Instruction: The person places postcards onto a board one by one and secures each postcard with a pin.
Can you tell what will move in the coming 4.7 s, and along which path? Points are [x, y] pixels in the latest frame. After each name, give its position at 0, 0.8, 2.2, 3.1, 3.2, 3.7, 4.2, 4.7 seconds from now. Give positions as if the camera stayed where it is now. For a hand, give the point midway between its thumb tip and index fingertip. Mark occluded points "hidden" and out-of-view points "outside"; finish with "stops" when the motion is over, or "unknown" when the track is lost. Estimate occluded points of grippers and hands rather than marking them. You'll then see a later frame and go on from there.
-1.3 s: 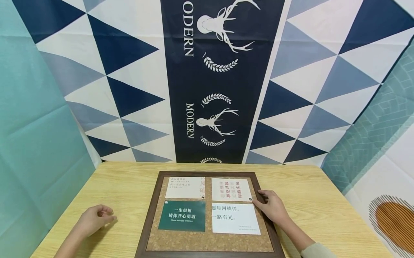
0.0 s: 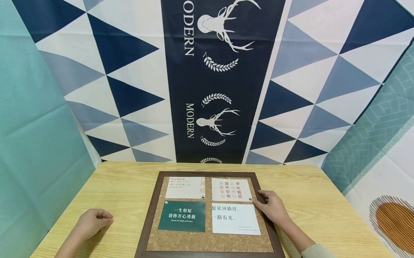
small metal push pin: hidden hidden [119, 211] [143, 205] [146, 205] [167, 204] [183, 205] [197, 205]
left hand: [118, 220] [116, 217] [125, 213] [149, 207] [153, 206] [173, 204] [189, 205] [203, 206]

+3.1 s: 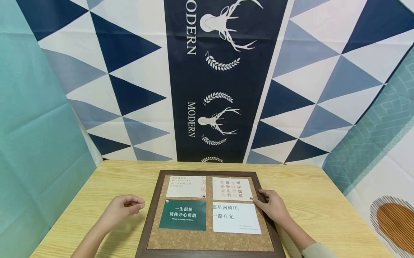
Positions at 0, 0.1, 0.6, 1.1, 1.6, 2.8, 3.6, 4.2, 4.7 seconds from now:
small metal push pin: [144, 204] [147, 203] [168, 203] [184, 203] [198, 203] [212, 202] [215, 200] stops
left hand: [150, 205] [154, 204] [174, 203] [190, 204] [204, 204] [218, 201] [220, 200] stops
right hand: [264, 196] [264, 196] [264, 195] [263, 195] [259, 197] [252, 204] [251, 210] stops

